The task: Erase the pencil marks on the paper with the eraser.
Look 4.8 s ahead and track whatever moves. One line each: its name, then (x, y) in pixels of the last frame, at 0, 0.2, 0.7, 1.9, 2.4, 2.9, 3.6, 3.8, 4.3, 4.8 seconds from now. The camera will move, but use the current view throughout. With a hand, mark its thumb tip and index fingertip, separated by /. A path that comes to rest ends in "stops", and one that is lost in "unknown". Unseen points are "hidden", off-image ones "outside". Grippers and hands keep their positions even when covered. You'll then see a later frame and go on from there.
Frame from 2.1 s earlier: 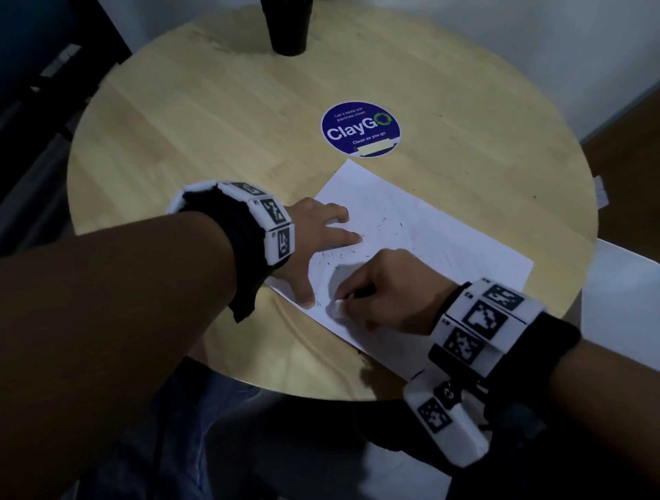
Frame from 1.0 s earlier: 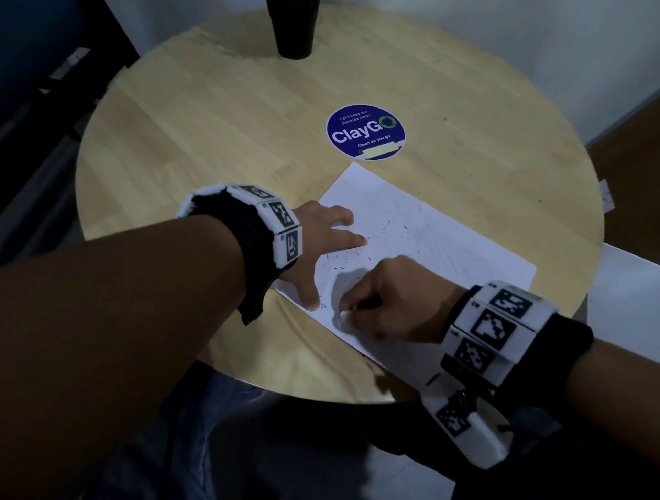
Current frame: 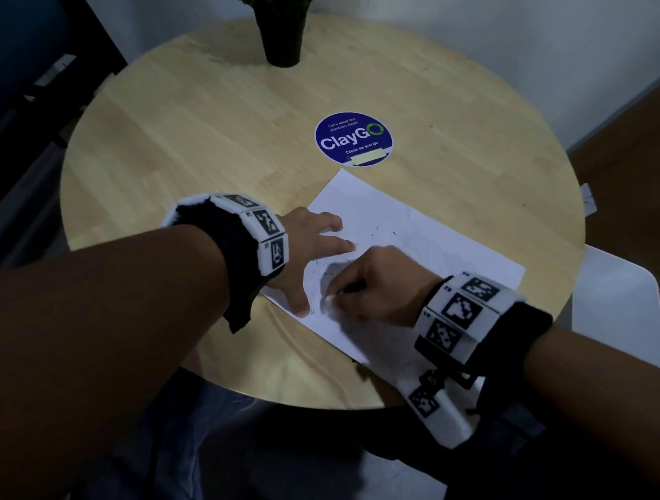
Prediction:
small white eraser: (330, 302) (337, 308) (356, 282) (350, 274) (353, 300) (370, 277) (366, 298) (383, 270) (386, 270) (360, 301)
right hand: (329, 297)/(320, 300) (332, 309)/(330, 316) (354, 279)/(351, 282) (344, 275)/(343, 275) (349, 298)/(352, 304) (368, 277)/(365, 282) (362, 296)/(365, 304) (378, 270)/(378, 276) (381, 269)/(380, 271) (358, 296)/(360, 302)

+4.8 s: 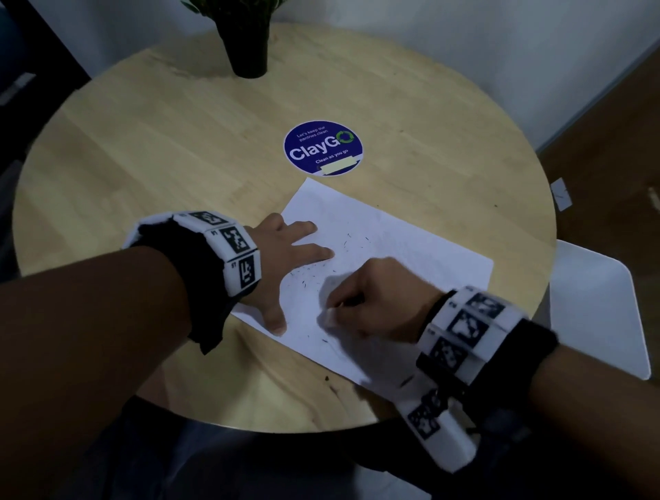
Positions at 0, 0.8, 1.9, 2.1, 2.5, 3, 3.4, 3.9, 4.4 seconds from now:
small white eraser: (331, 316) (363, 263) (370, 279) (372, 261) (340, 285) (372, 241) (352, 278) (368, 249) (339, 258)
left hand: (277, 329)/(330, 248) (278, 330)/(332, 250) (318, 293)/(345, 233) (317, 294)/(344, 232) (316, 293)/(345, 233) (317, 293)/(345, 232) (318, 293)/(346, 231) (317, 293)/(345, 232) (317, 294)/(335, 231)
right hand: (328, 311)/(331, 317) (364, 262)/(362, 267) (368, 279)/(363, 276) (369, 263)/(368, 264) (333, 299)/(352, 297) (369, 242)/(380, 240) (346, 278)/(361, 277) (360, 251)/(377, 248) (330, 262)/(342, 258)

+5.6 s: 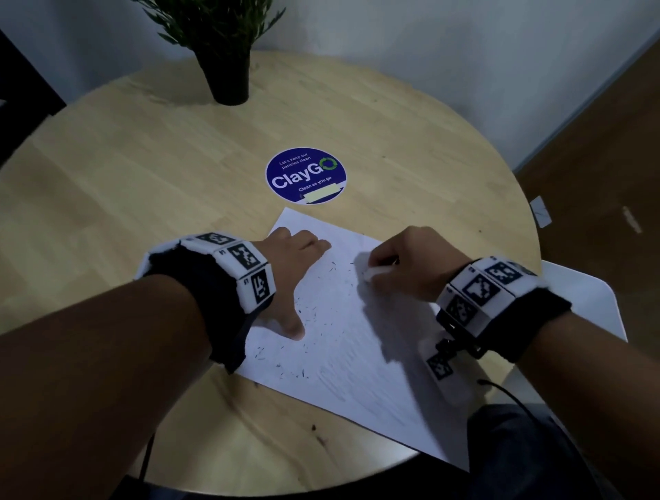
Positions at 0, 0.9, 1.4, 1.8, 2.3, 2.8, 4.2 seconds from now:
small white eraser: (374, 272) (381, 257) (379, 258) (372, 253) (380, 250) (366, 265) (327, 271)
left hand: (301, 327)/(327, 241) (307, 318)/(352, 245) (308, 316)/(351, 243) (309, 316)/(354, 245) (311, 319)/(358, 241) (313, 321)/(359, 242) (313, 317)/(330, 264)
right hand: (372, 274)/(376, 276) (380, 256)/(382, 263) (380, 259)/(379, 260) (376, 252)/(387, 256) (382, 251)/(380, 254) (367, 264)/(366, 265) (317, 265)/(317, 264)

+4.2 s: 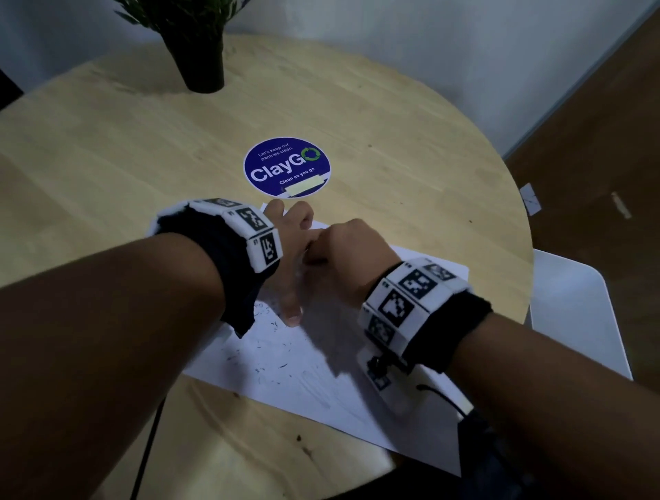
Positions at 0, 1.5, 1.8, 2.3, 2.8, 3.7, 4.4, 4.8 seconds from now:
small white eraser: (311, 269) (348, 259) (348, 258) (345, 277) (325, 317) (334, 340) (332, 342) (328, 344)
white paper sheet with pencil marks: (337, 319) (337, 319) (337, 319) (337, 319) (337, 319) (341, 308) (349, 309) (364, 335)
left hand: (297, 318)/(314, 261) (293, 326)/(341, 244) (294, 325)/(341, 241) (294, 324)/(341, 236) (296, 321)/(339, 234) (269, 377)/(308, 283) (257, 351)/(299, 278) (285, 374)/(282, 282)
right hand: (301, 264)/(301, 261) (345, 264)/(353, 270) (349, 261)/(353, 263) (348, 281)/(359, 284) (319, 322)/(333, 329) (328, 351)/(344, 344) (326, 344)/(331, 346) (324, 343)/(326, 345)

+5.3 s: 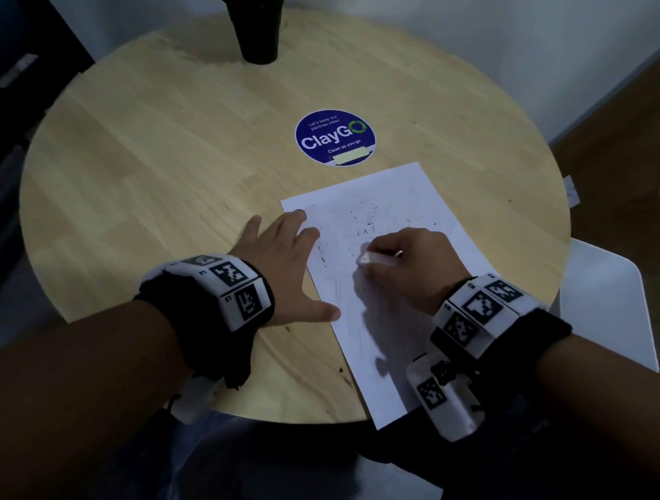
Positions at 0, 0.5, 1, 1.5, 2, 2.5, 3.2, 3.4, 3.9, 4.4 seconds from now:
small white eraser: (371, 259) (340, 285) (347, 257) (341, 249) (340, 251) (339, 284) (347, 242) (331, 256) (332, 283) (356, 253)
left hand: (341, 309)/(317, 225) (344, 334)/(316, 226) (343, 339)/(316, 226) stops
right hand: (368, 257)/(360, 253) (328, 297)/(342, 298) (337, 265)/(351, 260) (340, 246)/(344, 249) (336, 248)/(348, 257) (332, 288)/(348, 289) (341, 246)/(350, 249) (331, 254)/(339, 267) (328, 289)/(345, 291) (354, 257)/(363, 258)

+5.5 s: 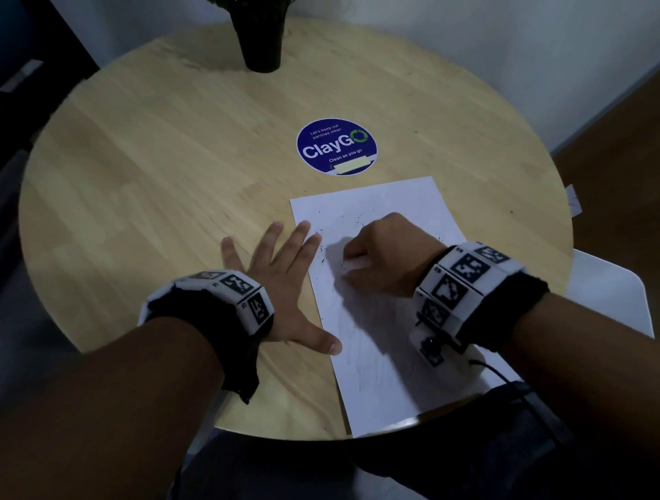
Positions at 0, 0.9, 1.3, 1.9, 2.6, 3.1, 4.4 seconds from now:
small white eraser: (351, 265) (362, 267) (368, 267) (367, 262) (350, 293) (382, 261) (410, 267)
left hand: (342, 352)/(316, 236) (341, 351)/(316, 235) (343, 353)/(316, 235) (341, 351)/(316, 235) (341, 350)/(316, 235) (343, 352)/(316, 234) (369, 334)/(342, 241)
right hand: (345, 273)/(362, 278) (359, 270)/(367, 270) (368, 269)/(380, 271) (365, 267)/(385, 269) (349, 295)/(364, 298) (379, 265)/(388, 272) (409, 255)/(415, 272)

